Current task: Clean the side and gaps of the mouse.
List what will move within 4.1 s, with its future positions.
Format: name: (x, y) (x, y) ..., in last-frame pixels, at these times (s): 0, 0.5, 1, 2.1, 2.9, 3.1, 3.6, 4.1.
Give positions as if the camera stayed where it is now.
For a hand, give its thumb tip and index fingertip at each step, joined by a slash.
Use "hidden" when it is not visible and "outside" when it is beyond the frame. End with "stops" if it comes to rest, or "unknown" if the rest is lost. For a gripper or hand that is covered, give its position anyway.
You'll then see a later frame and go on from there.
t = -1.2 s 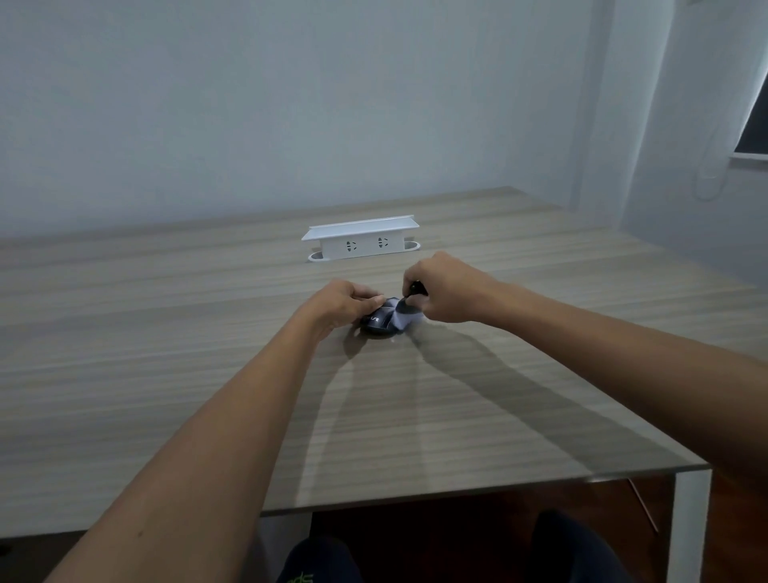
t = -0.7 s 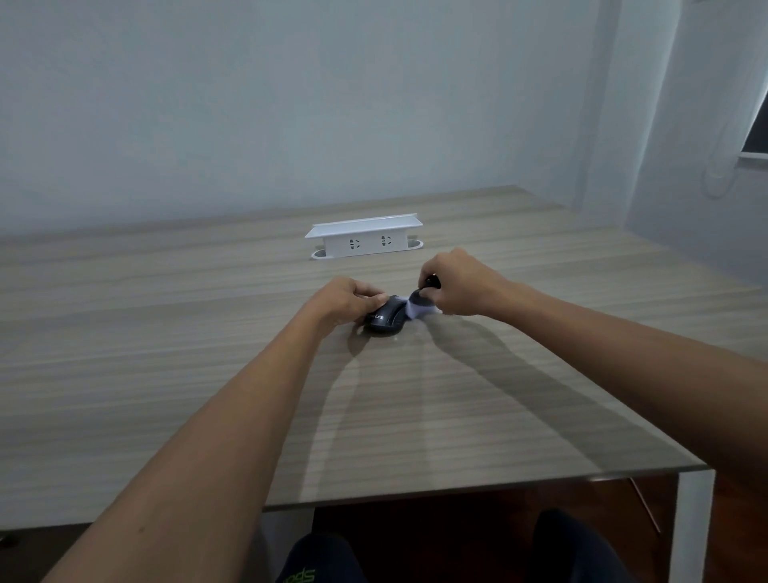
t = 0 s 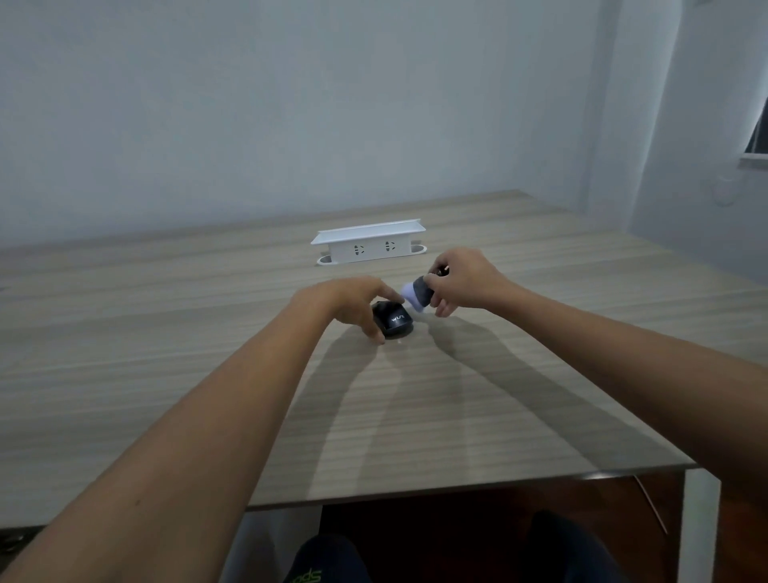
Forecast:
black-handled brush with white bristles: (425, 287) (412, 294) (416, 303) (431, 302) (414, 310) (408, 324) stops
left hand: (380, 341)/(398, 299) (386, 340)/(391, 302) (383, 337)/(388, 308) (388, 331)/(385, 306) (384, 328)/(376, 322) (377, 327)/(373, 323) stops
right hand: (440, 282)/(435, 297) (418, 282)/(416, 285) (423, 292)/(415, 295) (449, 310)/(440, 312) (428, 312)/(431, 316) (412, 327)/(409, 318) (407, 330)/(405, 325) (406, 325)/(403, 317)

